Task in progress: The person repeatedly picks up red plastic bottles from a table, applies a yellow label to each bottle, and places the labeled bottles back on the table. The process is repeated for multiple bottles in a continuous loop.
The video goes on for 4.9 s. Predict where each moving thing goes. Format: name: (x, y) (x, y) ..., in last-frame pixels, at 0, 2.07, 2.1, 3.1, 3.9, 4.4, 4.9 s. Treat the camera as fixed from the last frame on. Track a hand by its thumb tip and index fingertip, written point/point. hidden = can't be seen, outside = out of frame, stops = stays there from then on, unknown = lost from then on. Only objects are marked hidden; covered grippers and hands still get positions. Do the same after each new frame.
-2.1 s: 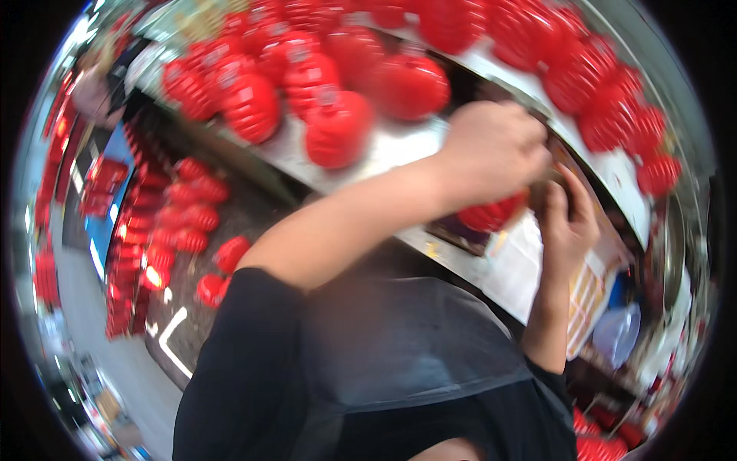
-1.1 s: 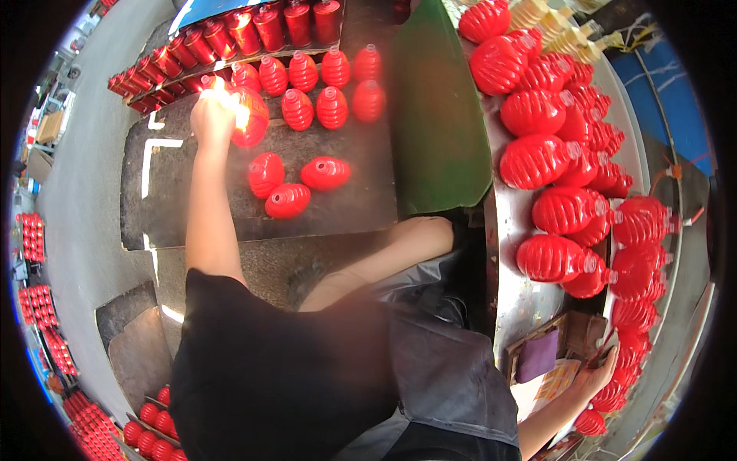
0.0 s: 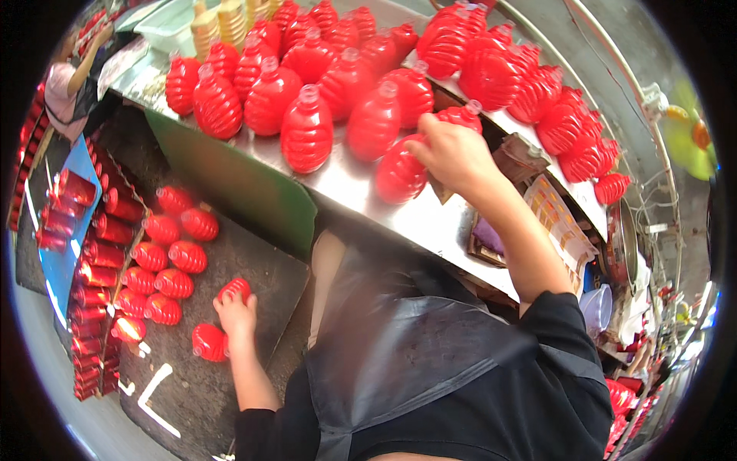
red plastic bottle: (403, 169) (639, 228) (638, 224) (508, 199) (517, 198) stops
red plastic bottle: (235, 295) (456, 172) stops
flat brown scraper: (442, 188) (643, 266) (645, 266) (523, 314) (560, 279) (553, 256) (543, 230)
yellow label with characters: hidden (589, 255) (589, 255) (532, 264) (537, 253) (517, 197) (515, 204)
left hand: (249, 299)/(235, 294) (486, 178)/(500, 168) (494, 185)/(510, 175) (508, 176)/(502, 160) (522, 206)/(502, 163) (530, 187)/(513, 161) (523, 222)/(517, 168)
right hand: (413, 147)/(427, 136) (656, 241)/(653, 243) (659, 239)/(656, 240) (531, 285)/(534, 274) (550, 244)/(543, 249) (532, 231)/(531, 212) (532, 197)/(532, 176)

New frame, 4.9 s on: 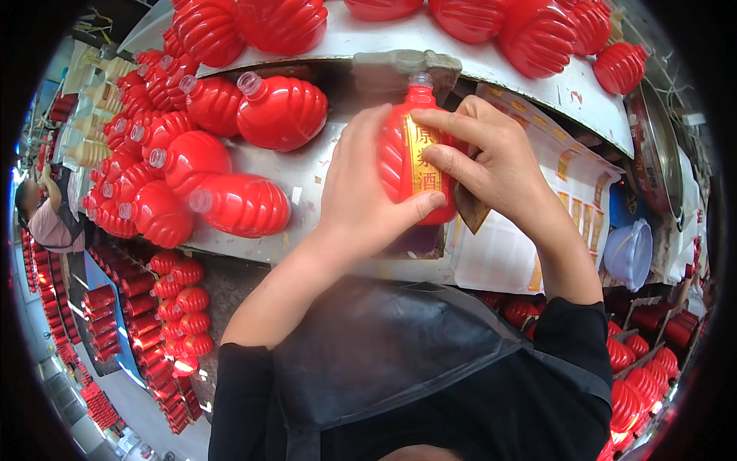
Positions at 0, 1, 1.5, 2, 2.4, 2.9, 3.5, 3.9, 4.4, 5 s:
flat brown scraper: (471, 204) (478, 236) (477, 236) (486, 194) (483, 194) (478, 204) (494, 187) (479, 111) (442, 185) (431, 97)
left hand: (433, 197)/(385, 114) (420, 165)/(393, 109) (408, 157)/(388, 106) (427, 180)/(388, 103) (431, 186)/(388, 104) (432, 181)/(390, 95) (432, 181)/(392, 95) (419, 162)/(381, 98) (401, 150)/(383, 100) (418, 144)/(391, 80)
right hand: (437, 150)/(423, 111) (434, 179)/(448, 110) (434, 181)/(448, 111) (435, 129)/(437, 101) (431, 140)/(443, 109) (442, 144)/(424, 115) (449, 113)/(434, 93) (461, 122)/(451, 101) (465, 205)/(457, 195) (436, 83)/(428, 58)

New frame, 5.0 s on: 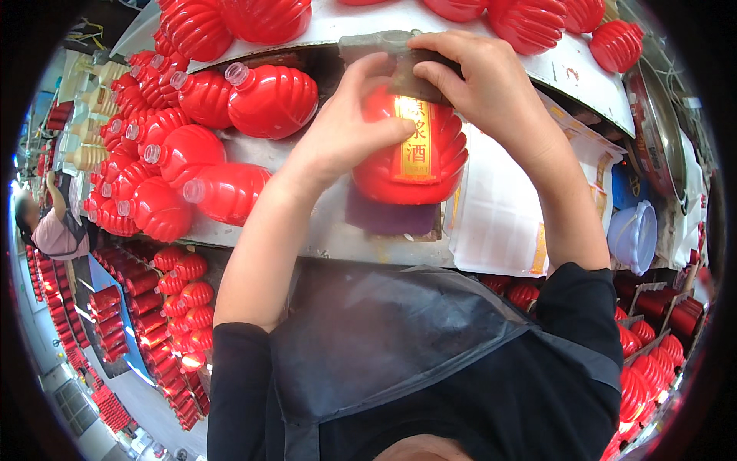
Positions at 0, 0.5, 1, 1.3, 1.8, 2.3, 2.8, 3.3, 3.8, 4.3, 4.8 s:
red plastic bottle: (410, 141) (414, 169) (428, 207) (429, 207) (423, 200) (420, 187) (417, 187) (405, 152) stops
flat brown scraper: (419, 76) (428, 113) (491, 127) (484, 222) (484, 220) (485, 119) (453, 94) (430, 137) (418, 186) (429, 119) (422, 72)
yellow label with characters: (415, 138) (424, 175) (428, 201) (424, 194) (421, 189) (420, 178) (423, 177) (411, 136) (409, 124) (416, 139) (424, 146)
left hand: (408, 124)/(380, 62) (431, 160)/(400, 63) (424, 146)/(415, 79) (414, 136)/(405, 77) (415, 129)/(400, 75) (391, 105)/(394, 67) (433, 117)/(403, 69) (379, 71)/(383, 69) (368, 90)/(377, 80) (365, 87)/(381, 74) (373, 90)/(376, 71)
right hand: (424, 62)/(414, 37) (441, 109)/(431, 72) (495, 104)/(482, 90) (435, 155)/(433, 118) (438, 142)/(430, 107) (486, 85)/(464, 74) (462, 104)/(461, 76) (455, 151)/(445, 146) (442, 198)/(435, 201) (437, 114)/(432, 86) (422, 58)/(418, 38)

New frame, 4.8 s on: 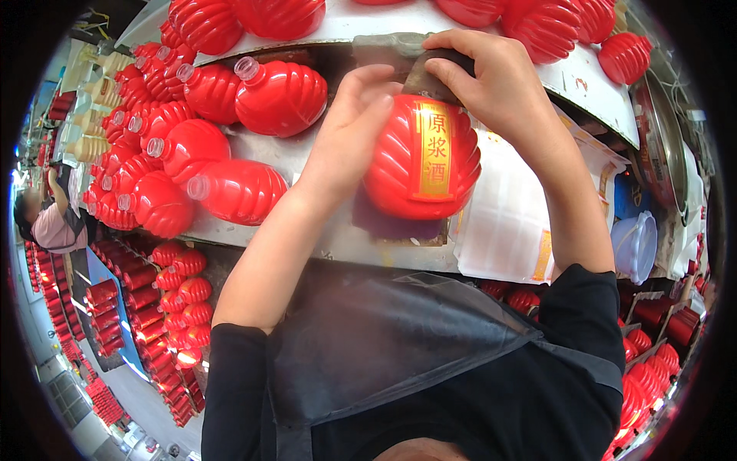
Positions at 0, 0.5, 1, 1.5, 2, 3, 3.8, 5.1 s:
red plastic bottle: (421, 152) (419, 154) (415, 212) (385, 278) (184, 382) (205, 354) stops
red plastic bottle: (241, 191) (241, 191) (241, 191) (241, 191) (241, 191) (241, 191) (269, 186) (654, 133)
red plastic bottle: hidden hidden hidden (254, 341) (254, 341) (254, 341) (255, 335) (233, 207)
flat brown scraper: (435, 76) (417, 227) (466, 173) (537, 138) (446, 34) (517, 2) (345, 176) hidden
yellow label with characters: (434, 150) (432, 154) (441, 203) hidden hidden hidden hidden hidden
left hand: (386, 91)/(388, 72) (410, 66)/(415, 65) (424, 115)/(426, 89) (457, 216)/(438, 171) (186, 347)/(179, 345) (206, 357)/(204, 358) (256, 332)/(249, 332) (191, 205)/(184, 204)
right hand: (436, 62)/(432, 41) (443, 236)/(432, 235) (470, 154)/(476, 119) (551, 118)/(547, 96) (447, 20)/(424, 2) outside (281, 134)/(301, 122) (666, 141)/(664, 151)

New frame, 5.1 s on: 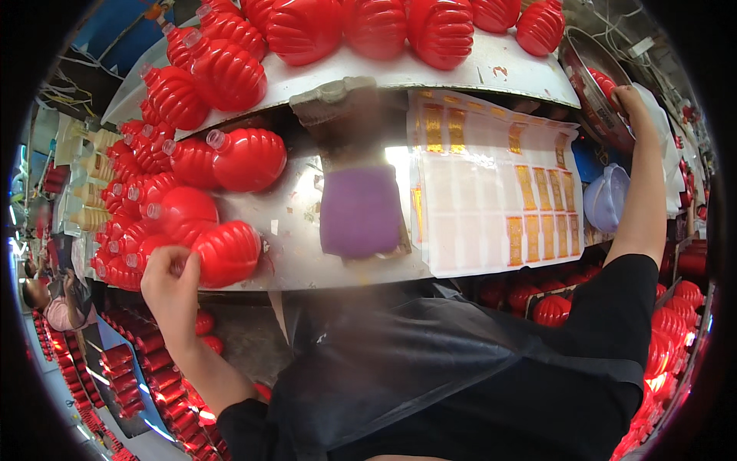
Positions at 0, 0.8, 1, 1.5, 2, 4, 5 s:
red plastic bottle: (602, 88) (518, 97) (394, 199) (365, 176) (345, 161) (351, 163) (354, 163)
flat brown scraper: hidden hidden (460, 186) (480, 258) hidden (405, 182) (420, 208)
yellow label with characters: (525, 187) (525, 187) (509, 184) (467, 177) (462, 230) (360, 158) (357, 153)
left hand: (189, 256)/(184, 256) (336, 227)/(329, 184) (402, 246)/(387, 173) (364, 174)/(330, 137) (346, 162)/(305, 122) (365, 184)/(314, 130) (357, 165)/(326, 120)
right hand: (616, 90)/(617, 101) (582, 67)/(580, 65) (392, 131)/(405, 127) (480, 225)/(471, 202) (458, 282)/(459, 255) (360, 144)/(347, 112) (362, 169)/(368, 106)

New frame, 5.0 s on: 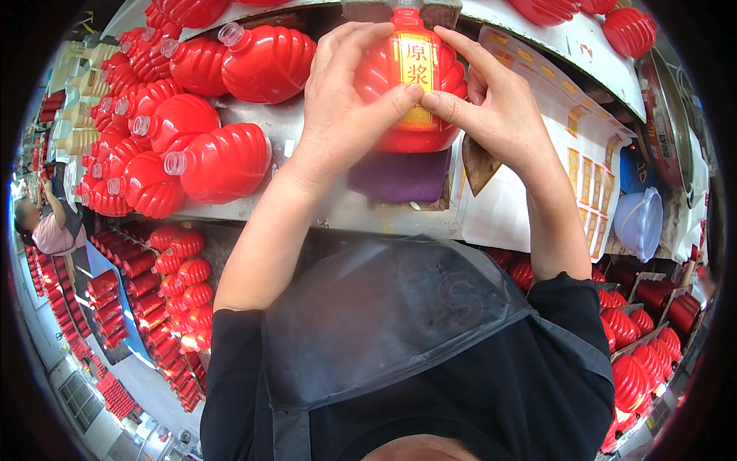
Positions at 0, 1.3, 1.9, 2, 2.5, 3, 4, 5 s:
red plastic bottle: (410, 89) (406, 89) (405, 88) (404, 89) (406, 88) (411, 90) (407, 91) (408, 108)
flat brown scraper: (479, 164) (471, 158) (478, 141) (477, 139) (482, 136) (442, 42) (423, 19) (476, 126)
yellow label with characters: (416, 78) (416, 81) (416, 84) (416, 87) (415, 84) (417, 84) (413, 88) (421, 131)
left hand: (416, 93)/(385, 30) (404, 87)/(377, 34) (417, 107)/(373, 40) (417, 109)/(373, 42) (417, 110)/(374, 41) (393, 87)/(371, 37) (402, 45)/(386, 30) (419, 68)/(393, 39)
right hand: (421, 98)/(441, 29) (410, 87)/(432, 26) (432, 74)/(414, 32) (430, 82)/(412, 37) (431, 57)/(418, 19) (451, 55)/(435, 34) (437, 9)/outside (458, 65)/(459, 48)

